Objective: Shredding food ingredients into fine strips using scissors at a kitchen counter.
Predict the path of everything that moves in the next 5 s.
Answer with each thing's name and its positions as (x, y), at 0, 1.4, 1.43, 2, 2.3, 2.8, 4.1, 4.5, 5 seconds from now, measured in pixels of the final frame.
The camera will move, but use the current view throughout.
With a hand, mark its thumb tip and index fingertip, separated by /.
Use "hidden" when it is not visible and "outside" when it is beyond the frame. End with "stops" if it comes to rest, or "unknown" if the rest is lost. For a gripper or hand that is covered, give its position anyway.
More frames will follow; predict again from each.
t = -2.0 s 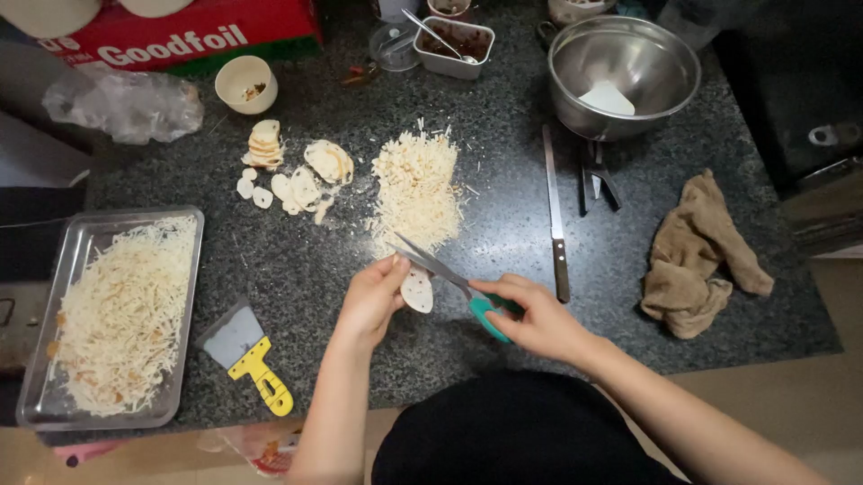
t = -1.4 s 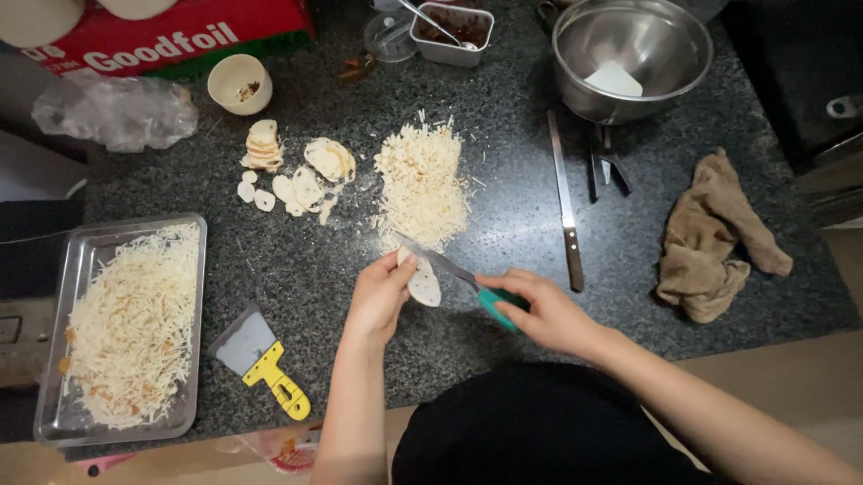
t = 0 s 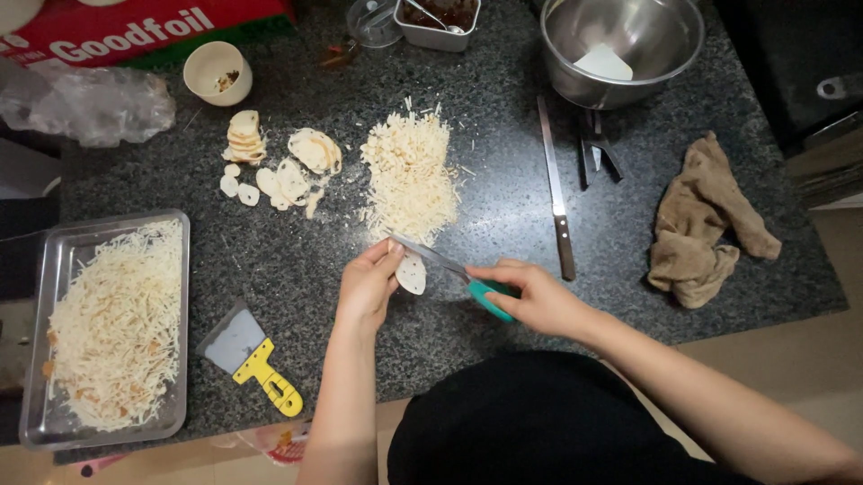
left hand: (402, 247)/(397, 238) (397, 249)/(399, 246) (397, 251)/(399, 247) (401, 259)/(405, 255) (401, 257)/(407, 251) (400, 252)/(397, 241) stops

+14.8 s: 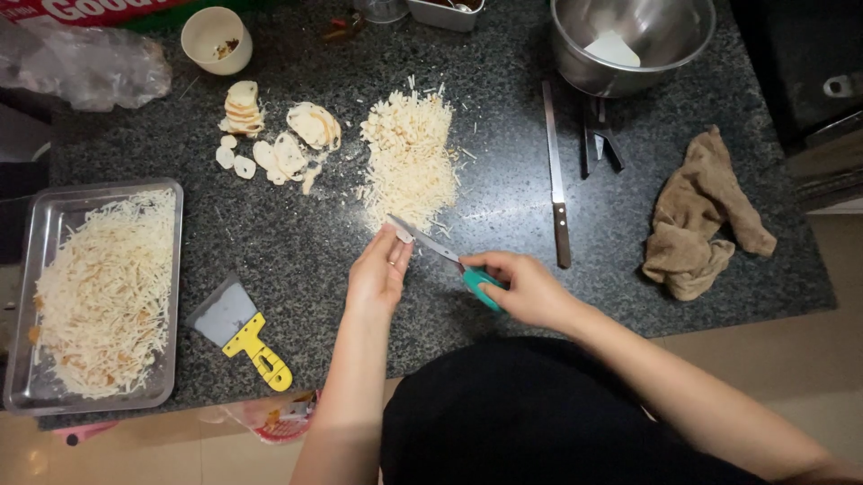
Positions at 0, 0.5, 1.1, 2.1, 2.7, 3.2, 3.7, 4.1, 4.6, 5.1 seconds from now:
green-handled scissors: (460, 265) (455, 268) (453, 269) (452, 268) (458, 266) (461, 266) (488, 274) (480, 264) (493, 204) (503, 202)
left hand: (389, 229)/(387, 225) (395, 236)/(386, 223) (392, 236)/(381, 225) (389, 236)/(378, 227) (393, 236)/(380, 226) (395, 239)/(379, 229) (418, 245)/(401, 235) (412, 240)/(399, 229) (384, 242)/(372, 203) (384, 246)/(379, 215)
right hand: (483, 293)/(465, 264) (474, 297)/(461, 261) (477, 297)/(461, 264) (473, 298)/(454, 267) (483, 293)/(462, 267) (483, 295)/(461, 265) (512, 305)/(489, 273) (503, 296)/(483, 261) (500, 232)/(511, 206) (505, 229)/(522, 207)

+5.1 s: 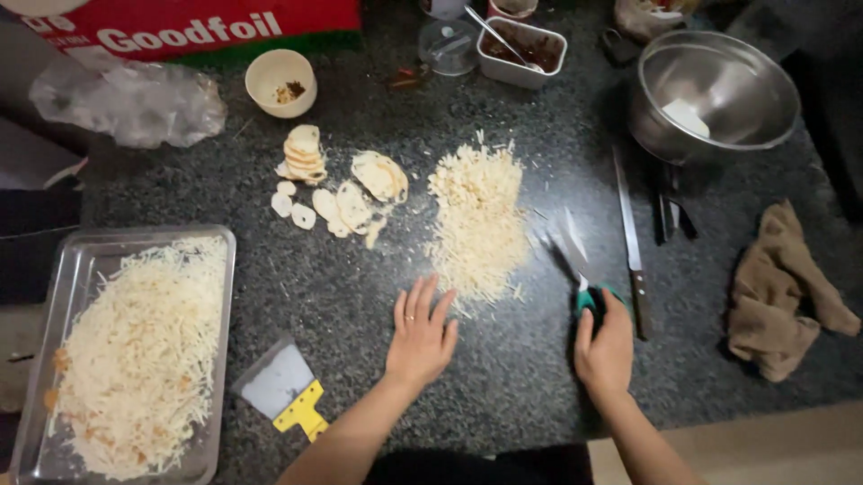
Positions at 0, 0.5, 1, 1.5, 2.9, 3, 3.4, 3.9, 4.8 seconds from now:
green-handled scissors: (584, 284) (589, 281) (588, 281) (589, 287) (609, 304) (575, 322) (501, 346) (503, 350) (498, 356)
small round white food slices: (293, 210) (293, 210) (293, 210) (293, 210) (434, 293) (444, 290) (454, 290) stops
left hand: (455, 323)/(454, 290) (456, 320)/(450, 287) (458, 320)/(449, 288) (377, 260)/(361, 237) (427, 289)/(417, 274) (442, 293)/(429, 279) (454, 286)/(445, 275) (460, 289)/(445, 269) (459, 291)/(453, 280)
right hand: (586, 314)/(605, 292) (582, 317)/(610, 292) (585, 317)/(608, 292) (588, 324)/(608, 299) (576, 338)/(617, 311) (550, 354)/(579, 320) (510, 378)/(507, 344) (490, 395)/(508, 343) (506, 392)/(501, 350)

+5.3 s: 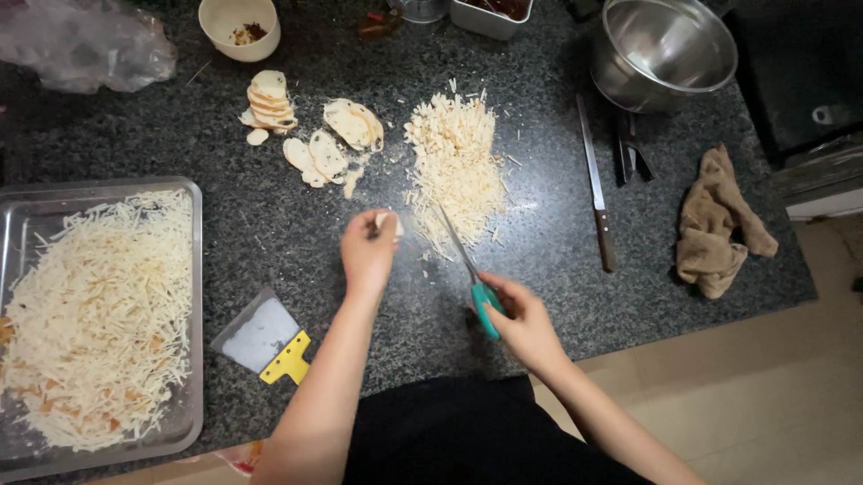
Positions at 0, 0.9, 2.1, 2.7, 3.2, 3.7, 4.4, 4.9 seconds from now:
green-handled scissors: (475, 279) (498, 272) (475, 281) (474, 282) (473, 286) (474, 289) (510, 271) (497, 276)
left hand: (394, 219)/(386, 213) (428, 229)/(422, 225) (422, 212)/(416, 208) (426, 219)/(420, 206) (424, 224)/(417, 204) (425, 223)/(415, 203) (379, 232)/(375, 216) (382, 242)/(378, 228)
right hand: (476, 311)/(476, 273) (495, 300)/(503, 271) (479, 316)/(481, 279) (478, 316)/(477, 280) (479, 318)/(475, 281) (482, 315)/(475, 283) (498, 297)/(512, 272) (490, 299)/(501, 276)

